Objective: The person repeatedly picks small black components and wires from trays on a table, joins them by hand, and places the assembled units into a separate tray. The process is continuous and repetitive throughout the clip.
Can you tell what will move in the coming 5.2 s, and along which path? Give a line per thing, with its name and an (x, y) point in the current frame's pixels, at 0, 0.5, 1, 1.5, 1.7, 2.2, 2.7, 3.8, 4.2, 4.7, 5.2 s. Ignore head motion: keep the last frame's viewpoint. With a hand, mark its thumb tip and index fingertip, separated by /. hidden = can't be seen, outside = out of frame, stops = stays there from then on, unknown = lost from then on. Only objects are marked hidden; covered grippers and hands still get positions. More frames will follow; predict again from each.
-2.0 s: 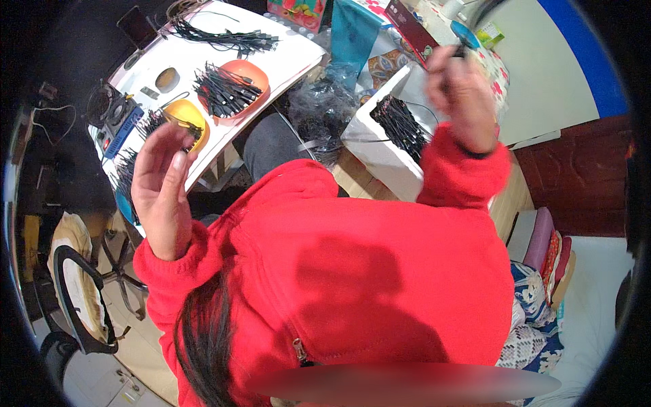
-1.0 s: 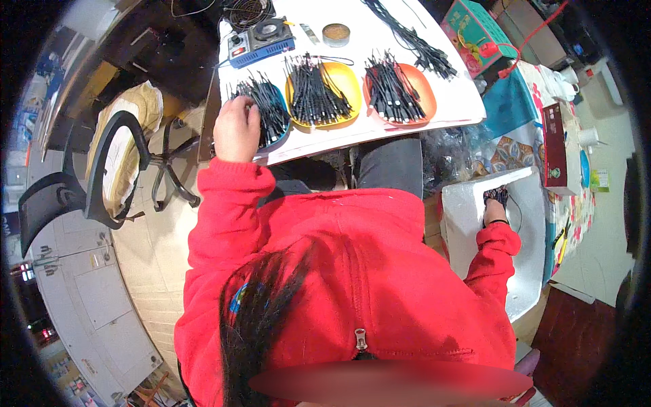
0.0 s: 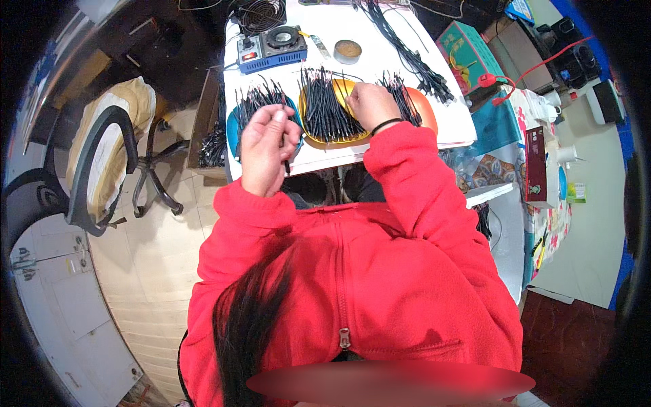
short black connector wire: (284, 140) (343, 155) (358, 179) (369, 189) (370, 192) (362, 218) (367, 197) (355, 173) (354, 191) (364, 194) (360, 183)
short black connector wire: (345, 94) (346, 156) (360, 179) (371, 190) (373, 192) (364, 218) (369, 197) (359, 173) (356, 191) (366, 194) (362, 184)
short black connector wire: hidden hidden hidden hidden hidden hidden hidden (369, 168) (358, 191) (368, 195) (364, 184)
left hand: (278, 111)/(290, 110) (335, 136)/(348, 134) (362, 160)/(369, 151) (371, 172)/(376, 168) (369, 175)/(375, 172) (368, 184)/(373, 185) (369, 187)/(379, 178) (354, 145)/(364, 138) (360, 160)/(368, 151) (363, 166)/(371, 160) (365, 169)/(372, 171)
right hand: (348, 98)/(356, 100) (348, 171)/(356, 171) (357, 188)/(366, 183) (389, 168)/(388, 158) (393, 166)/(386, 161) (390, 170)/(382, 164) (383, 169)/(369, 167) (373, 181)/(378, 180) (389, 165)/(391, 160) (386, 160)/(381, 156) (383, 142)/(374, 145)

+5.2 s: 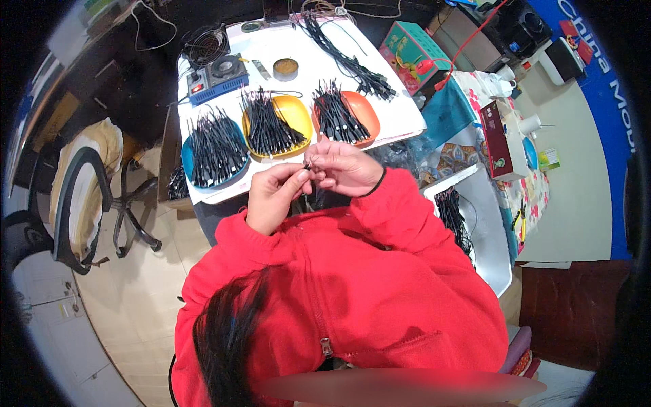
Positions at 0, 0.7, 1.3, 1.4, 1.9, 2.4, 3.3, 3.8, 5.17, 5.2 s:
short black connector wire: (304, 188) (299, 169) (269, 208) (279, 221) (280, 235) (292, 222) (313, 201) (313, 210) (301, 211) (302, 211)
short black connector wire: (306, 188) (301, 169) (272, 208) (282, 221) (283, 235) (295, 222) (315, 201) (315, 209) (303, 212) (305, 212)
short black connector wire: (308, 188) (303, 169) (273, 207) (283, 221) (284, 234) (296, 222) (317, 202) (316, 210) (304, 214) (306, 214)
long black USB cable: hidden hidden (270, 142) (284, 157) (299, 169) (304, 160) (318, 183) (321, 195) (311, 202) (312, 203)
left hand: (306, 173)/(314, 175) (293, 132)/(306, 130) (264, 157)/(280, 154) (277, 173)/(293, 171) (280, 188)/(296, 191) (282, 156)/(292, 143) (306, 182)/(320, 181) (316, 201)/(327, 196) (308, 203)/(316, 202) (309, 206)/(317, 206)
right hand: (319, 145)/(312, 150) (353, 100)/(360, 98) (318, 150)/(313, 139) (330, 122)/(318, 106) (347, 116)/(332, 85) (331, 165)/(339, 163) (334, 175)/(327, 167) (335, 176)/(319, 164) (370, 151)/(362, 165) (362, 166)/(356, 166)

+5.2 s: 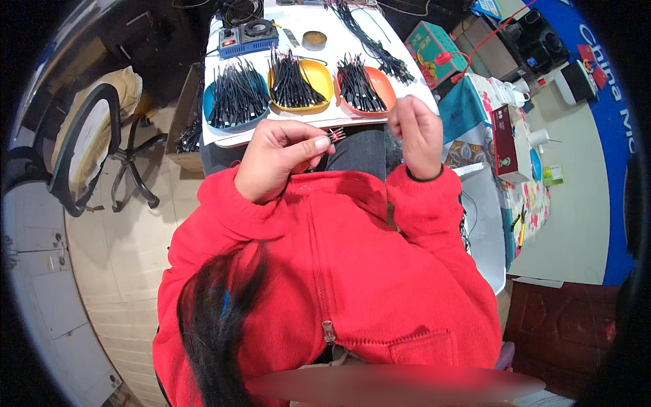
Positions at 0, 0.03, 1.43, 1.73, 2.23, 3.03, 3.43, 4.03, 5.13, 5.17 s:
short black connector wire: (317, 148) (319, 148) hidden hidden hidden (320, 181) (316, 179) (313, 180) hidden hidden
short black connector wire: (319, 149) (321, 149) hidden hidden hidden (321, 182) (317, 180) (314, 181) hidden hidden
short black connector wire: (320, 151) (322, 151) hidden hidden hidden (322, 183) (318, 181) (315, 182) hidden hidden
long black USB cable: (329, 139) (330, 141) (344, 144) (343, 147) (344, 152) (335, 162) (340, 168) (340, 163) (338, 152) (337, 150)
left hand: (326, 139)/(333, 142) (327, 142)/(334, 146) (339, 152)/(339, 145) (337, 153)/(338, 149) (335, 158)/(340, 150) (325, 159)/(335, 158) (335, 166)/(342, 164) (333, 163)/(340, 158) (330, 154)/(338, 149) (329, 152)/(337, 146)
right hand: (390, 102)/(381, 117) (382, 114)/(375, 116) (353, 142)/(361, 136) (358, 147)/(359, 141) (353, 155)/(357, 144) (367, 148)/(371, 131) (352, 168)/(356, 159) (350, 166)/(356, 152) (356, 149)/(350, 141) (354, 150)/(350, 139)

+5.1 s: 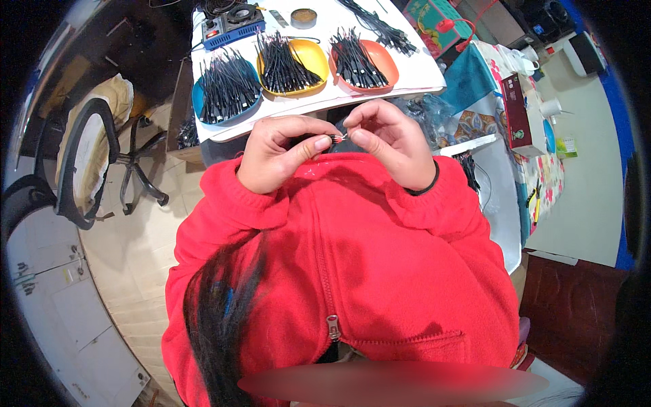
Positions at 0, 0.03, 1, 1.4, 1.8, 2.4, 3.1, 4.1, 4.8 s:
long black USB cable: (335, 139) (334, 136) (258, 93) (254, 95) (252, 99) (251, 102) (250, 111) (434, 159) (468, 167)
left hand: (327, 142)/(335, 135) (325, 140)/(334, 132) (289, 17)/(289, 15) (282, 19)/(284, 20) (281, 18)/(285, 19) (227, 18)/(227, 14) (224, 24)/(225, 21) (383, 40)/(386, 23) outside
right hand: (354, 135)/(348, 125) (353, 135)/(348, 124) (312, 124)/(314, 124) (312, 129)/(310, 129) (313, 126)/(311, 126) (312, 120)/(313, 120) (313, 119)/(312, 120) (490, 117)/(475, 122) (468, 165)/(476, 160)

